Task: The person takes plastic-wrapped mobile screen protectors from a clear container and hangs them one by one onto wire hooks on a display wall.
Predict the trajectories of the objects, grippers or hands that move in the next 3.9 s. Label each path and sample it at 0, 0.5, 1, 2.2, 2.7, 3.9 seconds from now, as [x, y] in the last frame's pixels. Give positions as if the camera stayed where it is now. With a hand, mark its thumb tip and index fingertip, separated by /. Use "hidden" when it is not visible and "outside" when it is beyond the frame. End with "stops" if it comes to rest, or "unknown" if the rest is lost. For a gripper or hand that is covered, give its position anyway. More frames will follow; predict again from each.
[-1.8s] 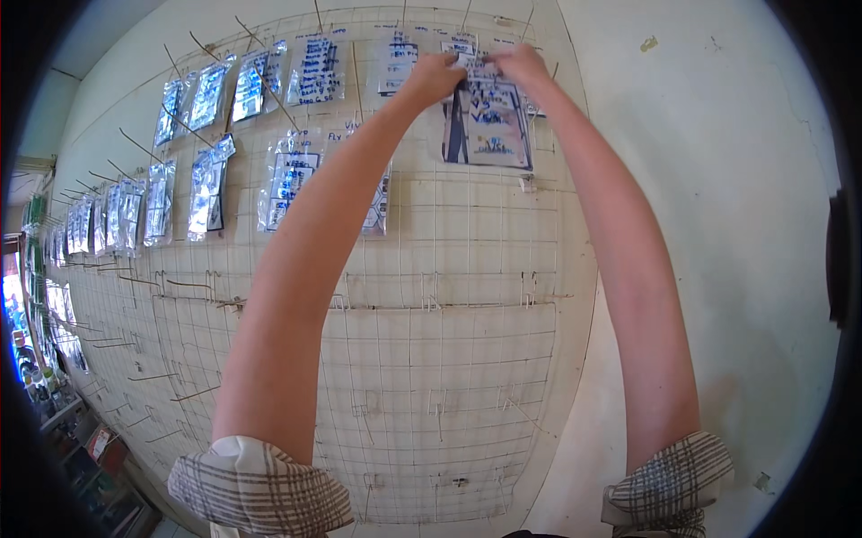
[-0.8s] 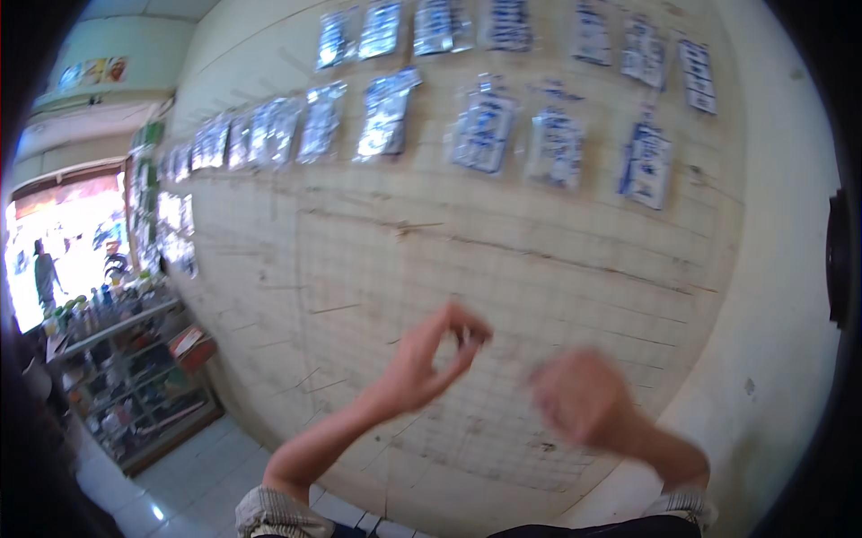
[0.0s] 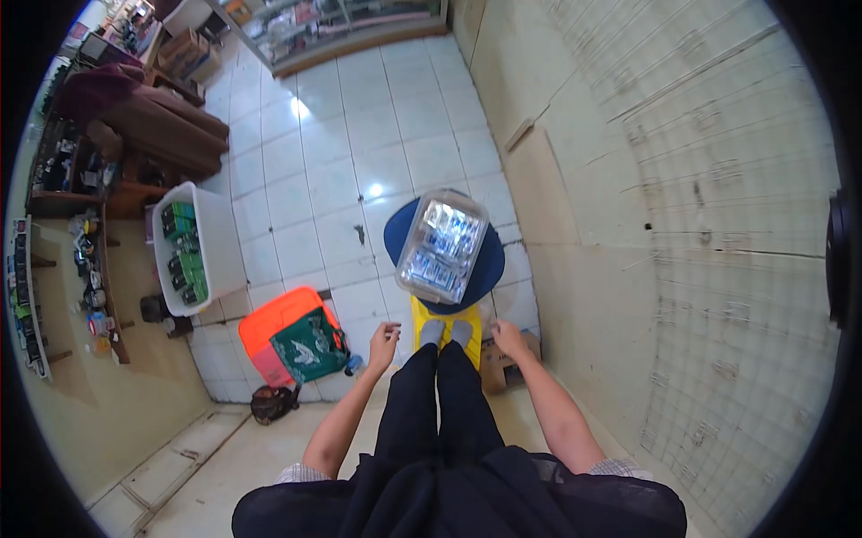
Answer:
clear packet labeled Oppo A3S: [451, 229] [451, 229] [451, 233] [754, 379] hidden hidden
left hand: [397, 331]/[397, 324] [448, 249]/[449, 237] [450, 255]/[451, 239] [740, 459]/[765, 466] unknown
right hand: [493, 327]/[493, 325] [464, 251]/[465, 242] [469, 248]/[468, 241] unknown

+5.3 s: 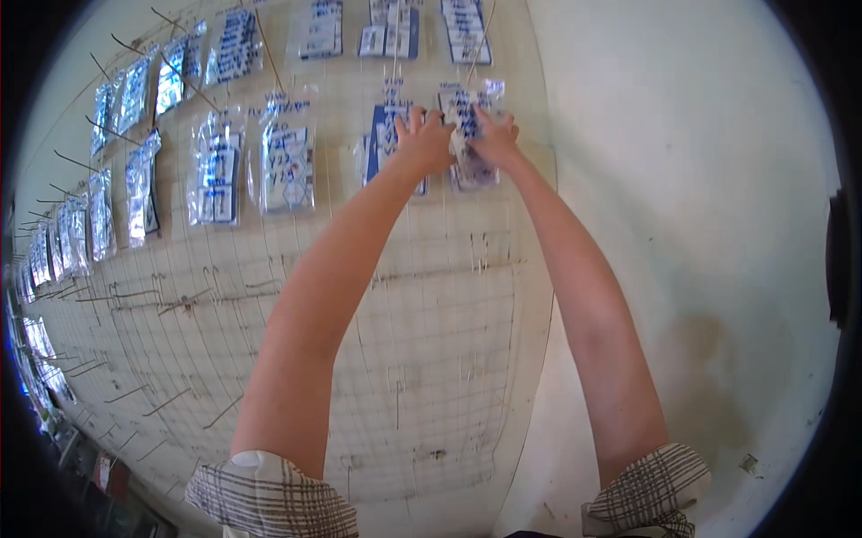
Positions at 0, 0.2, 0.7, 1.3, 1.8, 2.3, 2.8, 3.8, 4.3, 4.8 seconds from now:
clear packet labeled Oppo A3S: [473, 137] [467, 134] [466, 157] stops
blue packet labeled Tombol Oppo: hidden hidden hidden outside outside outside outside outside [269, 537] [370, 527]
left hand: [449, 164]/[454, 129] [452, 155]/[455, 128] [330, 492]/[336, 486] unknown
right hand: [465, 141]/[471, 108] [478, 126]/[482, 99] [394, 480]/[379, 474] outside outside outside outside outside [312, 537]/[307, 515] [412, 495]/[404, 482]

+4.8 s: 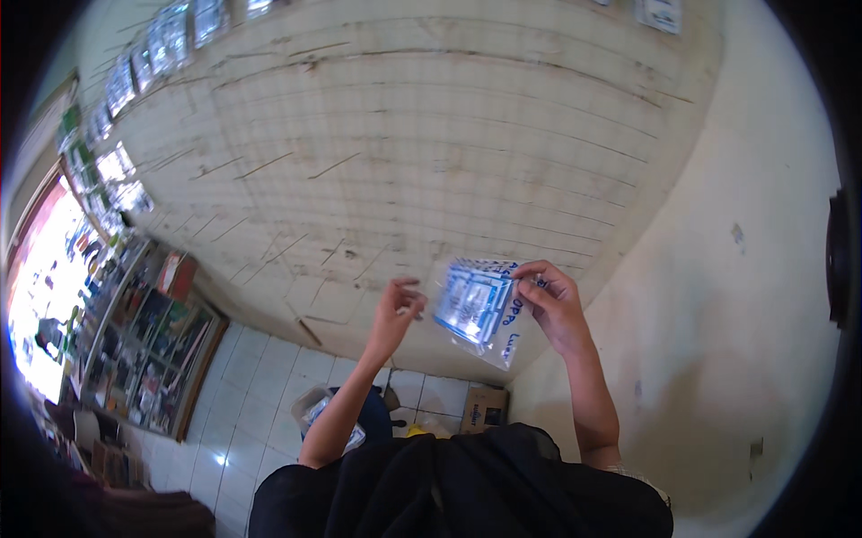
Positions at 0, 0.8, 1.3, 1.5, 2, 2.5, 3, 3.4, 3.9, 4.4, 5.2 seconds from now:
blue packet labeled Tombol Oppo: [478, 307] [629, 224] [655, 181] [659, 168] [661, 158] [652, 154] [649, 148] [651, 150] [634, 149] [622, 135] [631, 134]
left hand: [418, 297]/[410, 282] [638, 162]/[631, 160] [669, 121]/[644, 83] [684, 114]/[654, 89] [678, 101]/[664, 101] [672, 96]/[659, 98] [665, 93]/[652, 98] [671, 94]/[658, 91] [644, 92]/[633, 93] [626, 109]/[630, 87] [326, 425]/[325, 420]
right hand: [523, 287]/[519, 271] [640, 213]/[684, 169] [696, 141]/[692, 137] [699, 123]/[694, 122] [694, 109]/[690, 112] [683, 103]/[679, 106] [679, 101]/[673, 105] [679, 102]/[672, 101] [655, 98]/[650, 101] [636, 89]/[645, 97] [442, 428]/[440, 425]

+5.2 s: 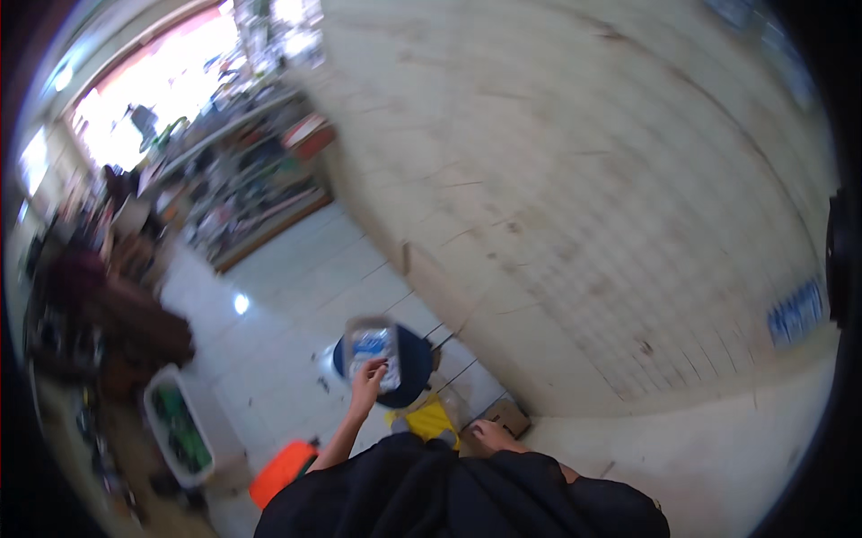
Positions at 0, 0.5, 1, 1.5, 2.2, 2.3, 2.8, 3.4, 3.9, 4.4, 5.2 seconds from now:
white packet labeled C17 C55: hidden [370, 373] [370, 373] [373, 374] [370, 351] [371, 339] [471, 299] [722, 354] [772, 271] [768, 267] [757, 236]
left hand: [383, 370]/[384, 363] [337, 430]/[336, 427] [375, 386]/[371, 376] [373, 385]/[371, 368] [367, 367]/[357, 362] [368, 357]/[357, 353] [470, 292]/[459, 264] [760, 308]/[754, 297] [807, 207]/[800, 203] [806, 207]/[800, 202] [787, 188]/[781, 177]
right hand: [474, 430]/[473, 425] [451, 385]/[451, 380] [394, 383]/[390, 369] [393, 385]/[386, 367] [386, 347]/[388, 339] [390, 329]/[392, 324] [501, 286]/[503, 279] [768, 325]/[768, 320] [818, 229]/[814, 231] [816, 228]/[813, 231] [793, 197]/[793, 203]

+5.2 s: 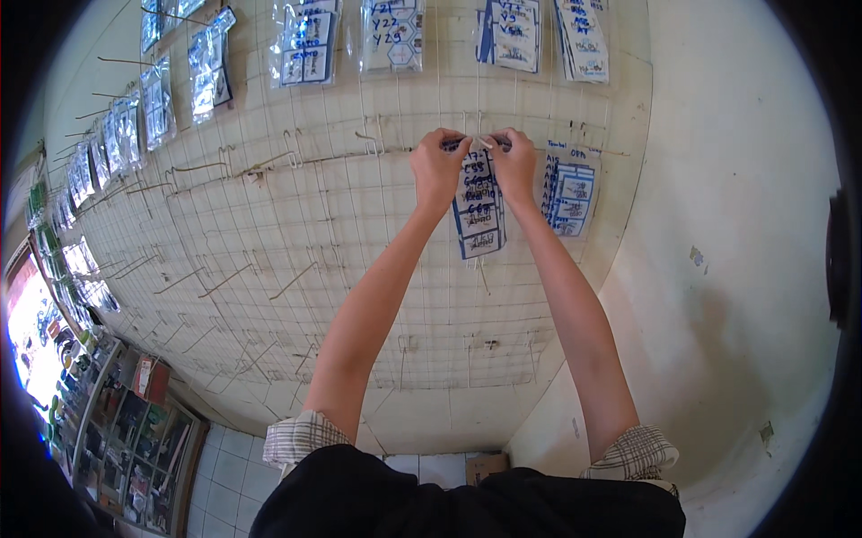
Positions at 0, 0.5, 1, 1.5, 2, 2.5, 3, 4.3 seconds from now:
gray packet labeled Volume: hidden hidden hidden [356, 531] [356, 531] [356, 531] [358, 529] [291, 483]
left hand: [468, 140]/[459, 138] [467, 154]/[447, 131] [361, 476]/[356, 468] outside outside [357, 534]/[346, 525] [356, 537]/[347, 529] [295, 497]/[281, 504]
right hand: [484, 137]/[491, 139] [482, 142]/[496, 130] [391, 479]/[384, 474] [478, 496]/[477, 493] [378, 516]/[376, 514] [370, 525]/[353, 517] [381, 524]/[360, 515] [298, 461]/[292, 448]

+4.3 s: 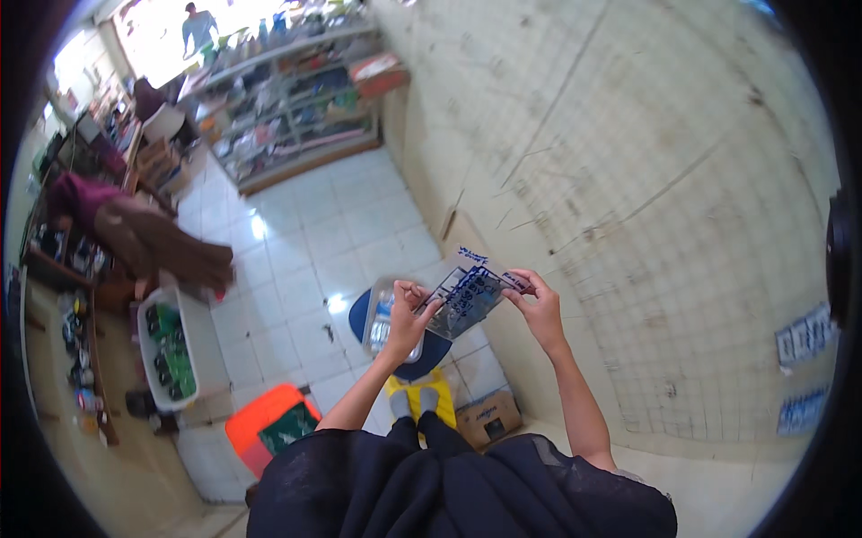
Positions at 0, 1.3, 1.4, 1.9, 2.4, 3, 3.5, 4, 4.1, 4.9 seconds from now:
gray packet labeled Volume: [466, 296] [824, 313] [827, 304] [821, 291] [819, 282] [803, 257] [825, 254] hidden hidden hidden

